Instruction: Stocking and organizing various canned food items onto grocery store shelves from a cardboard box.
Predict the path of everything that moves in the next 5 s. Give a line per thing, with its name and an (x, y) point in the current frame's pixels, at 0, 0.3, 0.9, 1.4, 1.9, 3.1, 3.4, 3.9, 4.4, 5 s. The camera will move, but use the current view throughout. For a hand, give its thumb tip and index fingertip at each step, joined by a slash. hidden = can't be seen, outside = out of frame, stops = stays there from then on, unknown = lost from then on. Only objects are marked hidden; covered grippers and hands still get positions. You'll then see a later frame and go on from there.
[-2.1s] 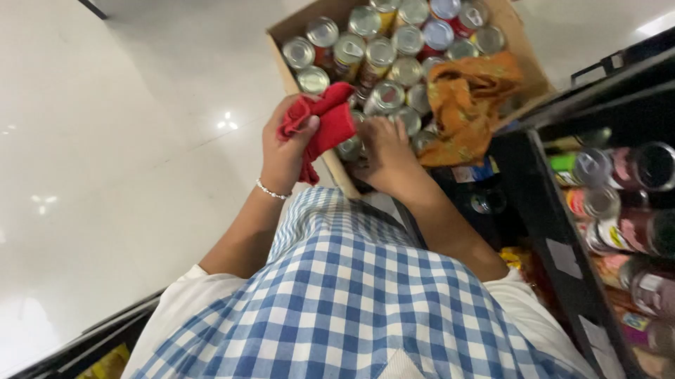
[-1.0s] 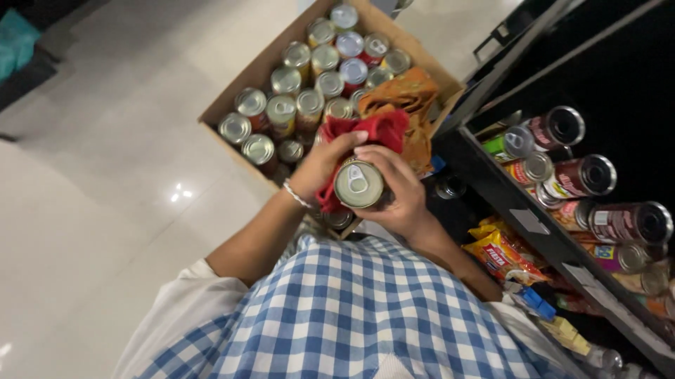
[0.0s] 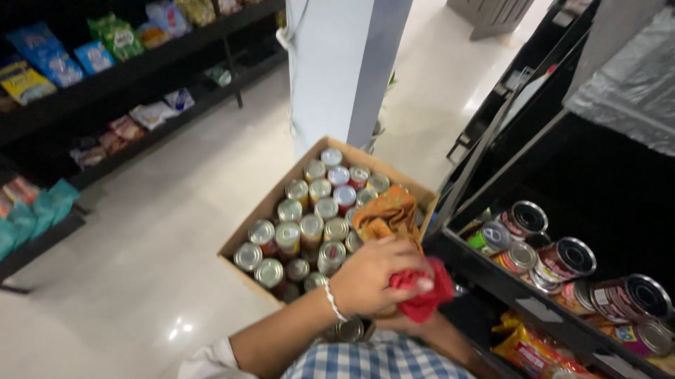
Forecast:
red cloth: (424, 290) (452, 291) (439, 264) (409, 266) (459, 278) (354, 256) (278, 246) (241, 264) (196, 341) outside
yellow can with gold pull-tab lid: (409, 276) (411, 287) (416, 310) (467, 298) (618, 296) (581, 254) hidden hidden hidden hidden
dark red and pale yellow can: (271, 276) (271, 276) (271, 276) (271, 276) (271, 276) (271, 276) (271, 276) (302, 243) (242, 322) outside
left hand: (427, 292)/(425, 275) (448, 303)/(454, 282) (429, 250)/(438, 243) (423, 258)/(427, 258) (464, 265)/(468, 261) (353, 252)/(348, 241) (267, 243)/(263, 230) (226, 262)/(227, 247) (187, 360)/(153, 341) outside
right hand: (367, 314)/(375, 265) (402, 318)/(410, 272) (401, 327)/(404, 284) (419, 314)/(446, 268) (563, 299)/(633, 288) (410, 257)/(413, 248) (352, 261)/(351, 247) (309, 260)/(297, 224) (261, 340)/(221, 297) outside

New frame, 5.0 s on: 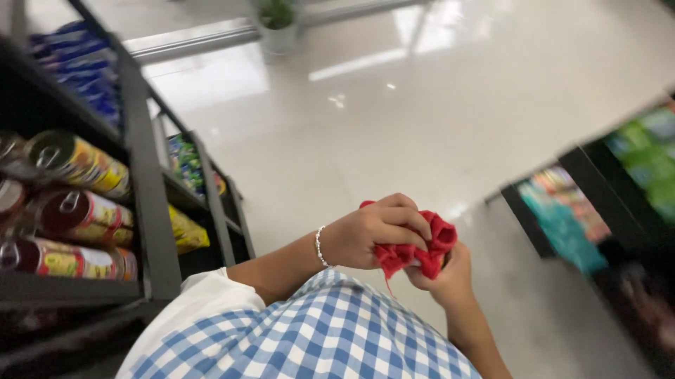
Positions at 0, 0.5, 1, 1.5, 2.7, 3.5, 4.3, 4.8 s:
red cloth: (417, 242) (345, 202) (294, 202) (81, 367) outside outside hidden hidden
dark red and pale yellow can: (431, 265) (361, 219) (310, 233) hidden outside outside hidden hidden
left hand: (410, 260)/(424, 246) (351, 215)/(347, 202) (295, 208)/(295, 202) (111, 361)/(71, 352) outside outside unknown
right hand: (407, 261)/(416, 239) (345, 222)/(350, 200) (292, 240)/(291, 216) (126, 364)/(83, 338) outside outside unknown

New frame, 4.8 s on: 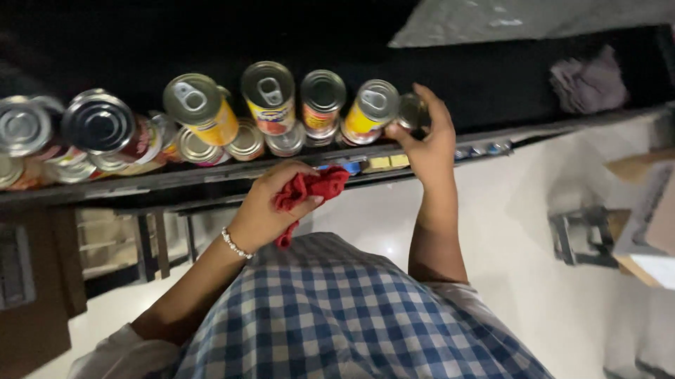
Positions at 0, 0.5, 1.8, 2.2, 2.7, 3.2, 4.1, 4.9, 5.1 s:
red cloth: (309, 189) (197, 199) outside outside outside (22, 284) (215, 230) outside outside
dark red and pale yellow can: (407, 114) (366, 216) stops
white and orange can: outside outside outside outside outside (69, 310) (367, 133) hidden hidden
left hand: (319, 204)/(313, 174) (220, 195)/(200, 170) outside outside outside (38, 262)/(69, 244) (225, 199)/(238, 168) outside outside
right hand: (389, 128)/(415, 85) (323, 170)/(326, 166) outside outside outside (43, 366)/(7, 309) (344, 149)/(368, 115) (4, 362)/outside outside

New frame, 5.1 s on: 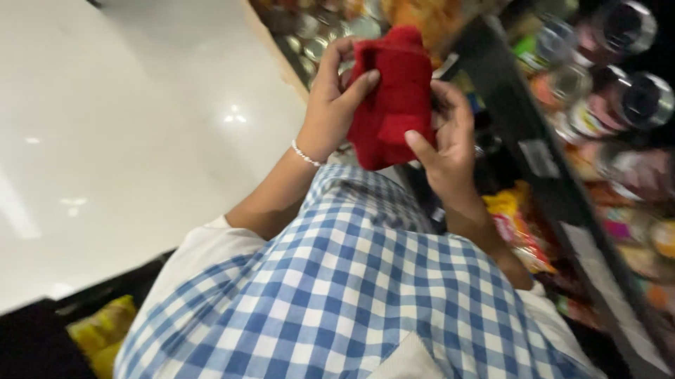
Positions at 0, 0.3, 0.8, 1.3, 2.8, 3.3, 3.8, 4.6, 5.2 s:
red cloth: (390, 100) (372, 91) (385, 79) stops
maroon can with dark lid: (617, 32) (617, 32) (617, 32) outside outside hidden hidden hidden outside
maroon can with dark lid: (628, 103) (628, 103) (628, 103) (628, 103) (628, 103) (628, 103) outside outside outside
large maroon can with dark lid: (646, 174) (646, 174) (646, 174) (646, 174) outside outside outside outside outside
left hand: (372, 75)/(361, 42) (360, 77)/(350, 44) (534, 142)/(585, 88) (644, 92)/outside outside (665, 78)/outside outside (651, 9)/outside outside
right hand: (408, 132)/(442, 81) (412, 127)/(421, 94) (591, 193)/(596, 190) (624, 224)/outside (613, 200)/outside (619, 199)/outside (671, 192)/outside (637, 18)/outside outside

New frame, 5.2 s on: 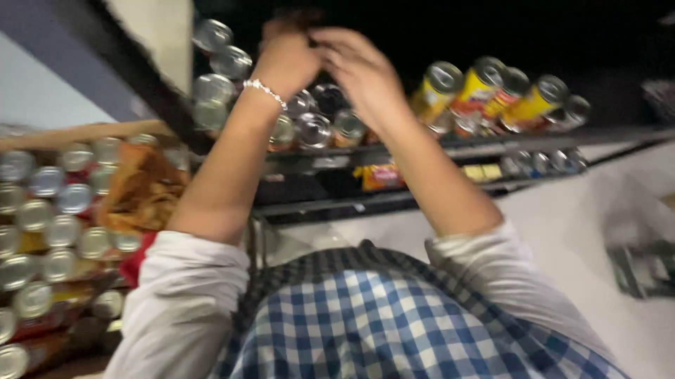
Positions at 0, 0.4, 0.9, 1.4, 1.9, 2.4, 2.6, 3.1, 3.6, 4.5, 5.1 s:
yellow can with gold pull-tab lid: (436, 91) (436, 111) (216, 87) (206, 93) (196, 99) stops
yellow Hunt's beans can: (478, 85) (478, 85) (478, 85) (478, 85) (421, 108) (479, 155) (490, 175) (439, 164) (239, 107) (215, 109) (193, 110)
red-orange can with yellow lettering: (504, 93) (504, 93) (504, 93) (504, 93) (504, 93) (504, 93) (461, 98) (369, 96) (132, 145) (217, 126) (226, 125)
left hand: (325, 55)/(312, 18) (423, 144)/(447, 88) (217, 100)/(202, 85) (226, 116)/(229, 94) (425, 151)/(401, 76) (484, 190)/(495, 136) (476, 118)/(477, 62) (387, 124)/(354, 67) (149, 160)/(74, 122) (224, 148)/(187, 103) (313, 112)/(299, 92)
right hand: (336, 56)/(322, 37) (469, 183)/(461, 180) (319, 216)/(313, 215) (305, 210)/(297, 207) (429, 187)/(437, 175) (449, 201)/(499, 148) (479, 192)/(482, 154) (465, 166)/(428, 144) (234, 117)/(246, 70) (292, 148)/(295, 125) (399, 161)/(394, 155)

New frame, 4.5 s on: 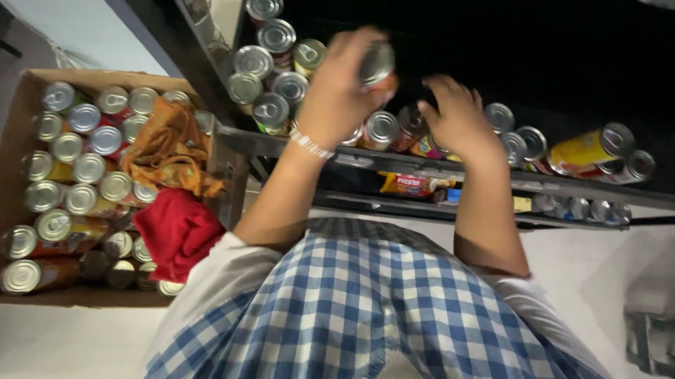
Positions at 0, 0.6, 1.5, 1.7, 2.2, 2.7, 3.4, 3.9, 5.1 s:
dark red and pale yellow can: (603, 168) (603, 168) (603, 168) (603, 168) (603, 168) (637, 115) (419, 41) (331, 54) hidden
white and orange can: (633, 167) (633, 167) (633, 167) (633, 167) (633, 167) outside (502, 103) (379, 40) hidden
red-orange can with yellow lettering: (377, 68) (368, 68) (359, 67) stops
yellow can with silver pull-tab lid: (591, 148) (591, 148) (553, 36) (427, 40) (409, 52) (394, 62) stops
short can with dark ringed lid: hidden hidden (537, 135) (537, 135) (537, 135) (537, 135) (537, 135) (537, 135) (522, 108)
left hand: (388, 93)/(380, 37) (453, 70)/(439, 46) (565, 59)/(584, 9) (442, 50)/(445, 27) (440, 74)/(435, 67) (625, 143)/(650, 76) (433, 68)/(410, 23) (344, 72)/(345, 47) (504, 113)/(518, 78)
right hand: (423, 106)/(429, 81) (560, 133)/(556, 126) (556, 157)/(553, 151) (496, 170)/(492, 167) (499, 171)/(497, 168) (643, 142)/outside (489, 120)/(538, 76) (374, 50)/outside (511, 124)/(549, 95)

